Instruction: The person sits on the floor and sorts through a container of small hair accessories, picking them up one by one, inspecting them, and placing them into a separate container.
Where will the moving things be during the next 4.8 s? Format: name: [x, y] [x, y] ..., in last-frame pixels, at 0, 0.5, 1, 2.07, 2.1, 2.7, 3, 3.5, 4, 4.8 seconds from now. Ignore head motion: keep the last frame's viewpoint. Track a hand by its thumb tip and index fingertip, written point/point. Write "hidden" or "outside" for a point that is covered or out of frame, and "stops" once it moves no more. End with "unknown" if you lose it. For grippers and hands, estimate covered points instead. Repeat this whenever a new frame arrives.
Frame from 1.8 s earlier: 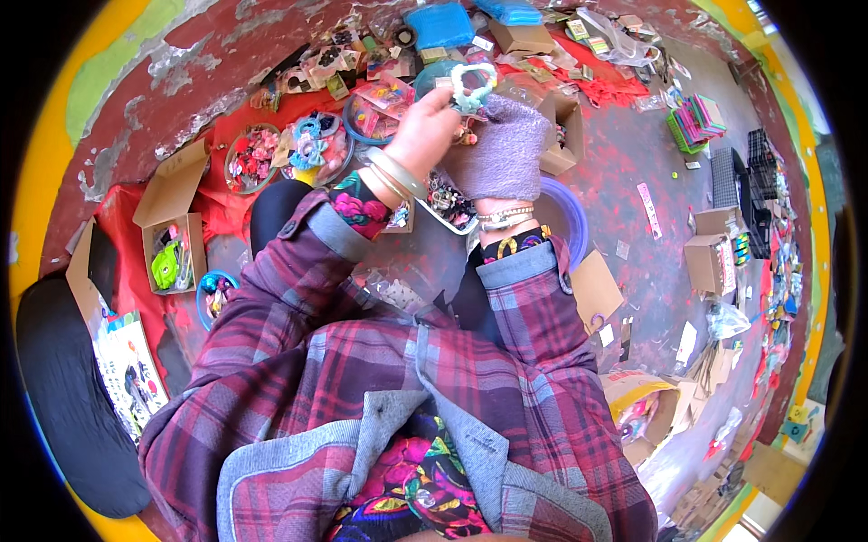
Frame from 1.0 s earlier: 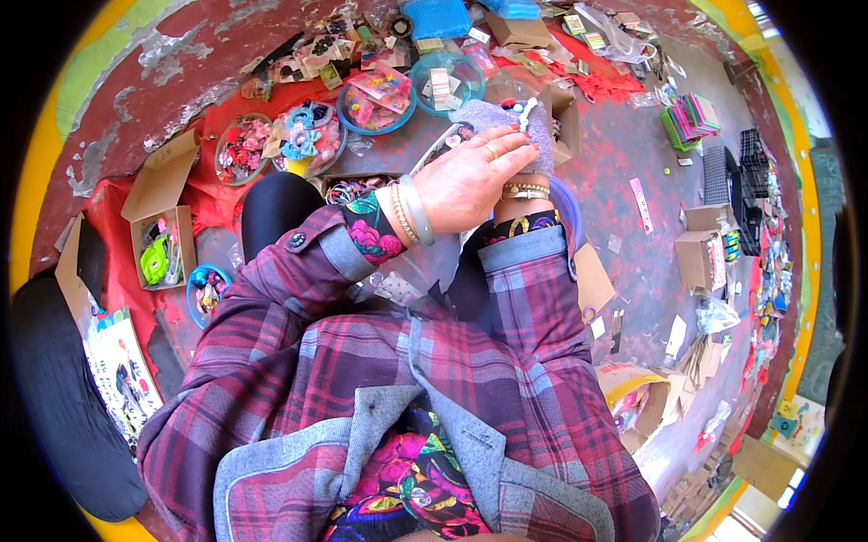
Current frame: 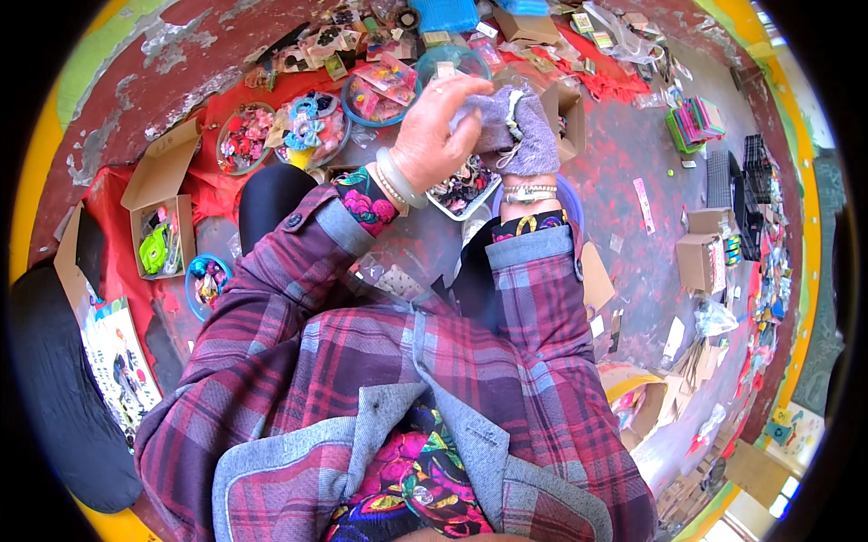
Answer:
purple cloth: [521, 133] [518, 135] [511, 136] [534, 142] [534, 143] [519, 144] [524, 144] [517, 145] stops
light blue scrunchie with beaded hair ties: [514, 119] [514, 121] [486, 115] [360, 122] [357, 140] [384, 182] [395, 185] [392, 187] hidden hidden
left hand: [471, 108]/[487, 87] [456, 107]/[474, 101] [453, 114]/[462, 106] [338, 117]/[367, 111] [337, 127]/[364, 123] [368, 173]/[364, 169] [394, 186]/[390, 181] [386, 184]/[383, 177] stops
right hand: [526, 99]/[513, 94] [535, 104]/[520, 102] [491, 104]/[481, 108] [502, 122]/[502, 117] [503, 122]/[502, 117] [484, 123]/[478, 122] [488, 125]/[485, 120] [486, 133]/[481, 124] [476, 135]/[472, 124] [472, 137]/[474, 125]

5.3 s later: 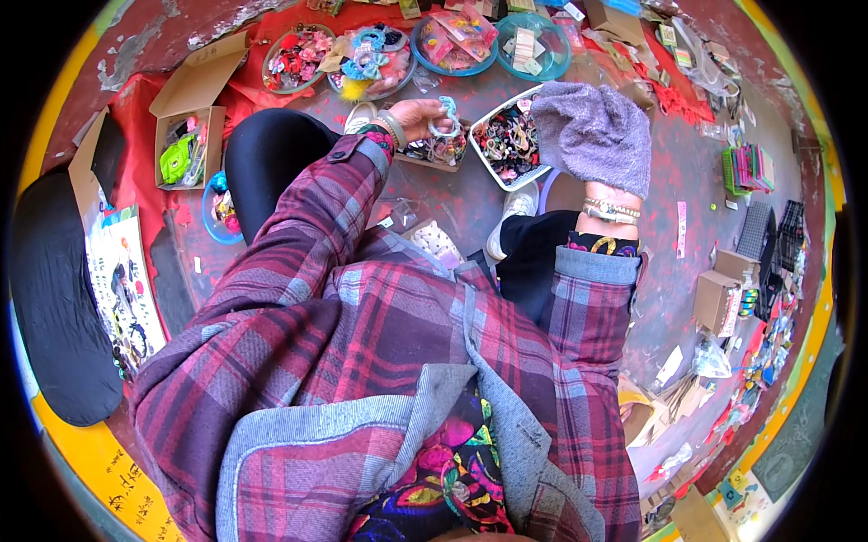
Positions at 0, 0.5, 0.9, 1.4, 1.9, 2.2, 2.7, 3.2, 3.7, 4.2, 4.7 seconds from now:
purple cloth: [595, 134] [594, 134] [595, 131] [636, 159] [686, 203] [676, 187] [670, 185] [668, 180] [646, 158] [588, 127] [598, 119]
light blue scrunchie with beaded hair ties: [445, 121] [445, 132] hidden hidden hidden hidden hidden hidden [449, 140] stops
yellow and cream hair ties with charms: hidden hidden hidden hidden hidden hidden hidden [535, 123] [570, 90] [545, 116] [559, 110]
left hand: [444, 107]/[450, 110] [446, 119]/[445, 118] [452, 144]/[457, 131] [454, 157]/[459, 137] [485, 132]/[474, 132] [510, 148]/[525, 134] [513, 154]/[520, 149] [542, 115]/[542, 116] [567, 78]/[585, 80] [564, 92]/[573, 96] [553, 76]/[572, 91]
right hand: [577, 110]/[580, 92] [559, 113]/[565, 101] [570, 114]/[573, 98] [618, 133]/[623, 120] [672, 168]/[676, 162] [705, 176]/[701, 160] [698, 182]/[694, 163] [696, 162]/[686, 158] [652, 131]/[642, 132] [551, 105]/[557, 81] [577, 87]/[571, 79]

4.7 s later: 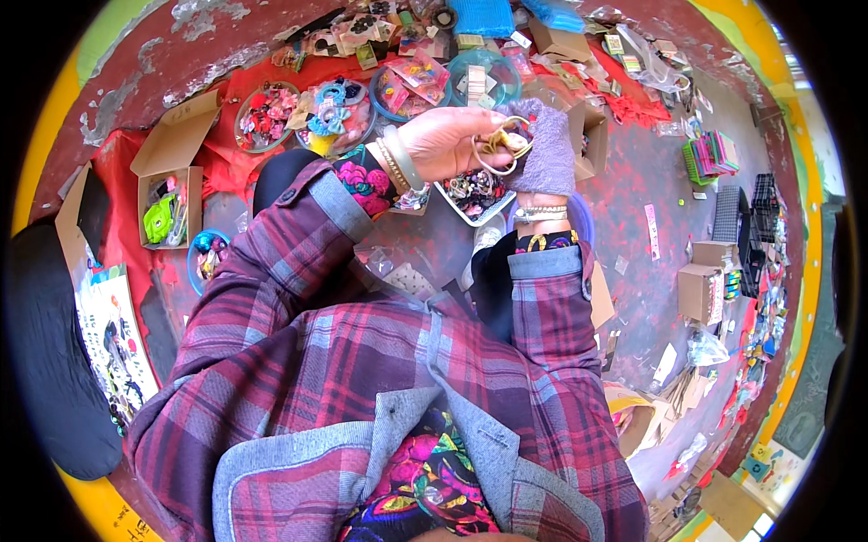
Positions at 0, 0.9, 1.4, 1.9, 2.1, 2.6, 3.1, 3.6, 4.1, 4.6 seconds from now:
purple cloth: [541, 146] [530, 150] [531, 151] [529, 154] [530, 157] [522, 160] [532, 160] [571, 172] stops
yellow and cream hair ties with charms: [503, 145] [495, 142] [495, 137] [439, 120] [388, 140] [375, 170] hidden hidden hidden hidden
left hand: [492, 116]/[512, 125] [497, 131]/[503, 124] [486, 123]/[499, 116] [431, 113]/[445, 108] [383, 137]/[393, 128] [351, 161]/[355, 155] [391, 187]/[376, 165] [392, 189]/[374, 162] [410, 187]/[407, 173] [413, 190]/[419, 181]
right hand: [518, 120]/[512, 113] [497, 131]/[499, 121] [520, 119]/[502, 109] [554, 114]/[530, 111] [561, 121]/[536, 118] [551, 121]/[528, 118] [570, 128]/[545, 123] [614, 150]/[599, 139] [608, 145]/[587, 134] [612, 156]/[596, 143]

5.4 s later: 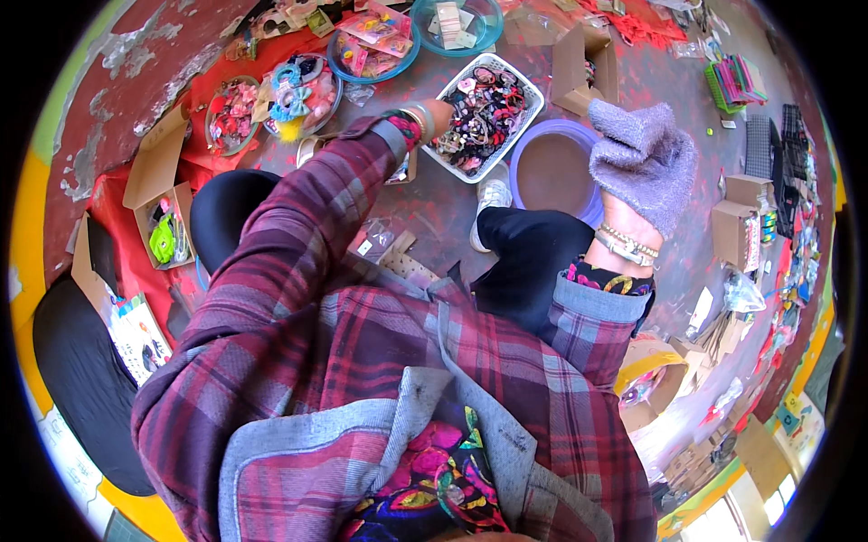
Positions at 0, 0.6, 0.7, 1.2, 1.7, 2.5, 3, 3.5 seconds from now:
purple cloth: [643, 163] [635, 149] [632, 147] [624, 145] [641, 149] [595, 127] [499, 89] [545, 105]
black hair tie bunch: hidden hidden hidden hidden [461, 124] [479, 74] [450, 33] [559, 76]
left hand: [445, 130]/[442, 122] [456, 149]/[459, 129] [455, 146]/[457, 129] [463, 107]/[464, 96] [470, 123]/[479, 107] [451, 71]/[489, 51] [397, 11]/[457, 50] [351, 19]/[383, 23]
right hand: [680, 137]/[666, 125] [675, 129]/[659, 110] [675, 129]/[658, 108] [668, 120]/[642, 97] [693, 152]/[679, 137] [612, 86]/[618, 90] [499, 38]/[481, 37] [560, 49]/[546, 53]

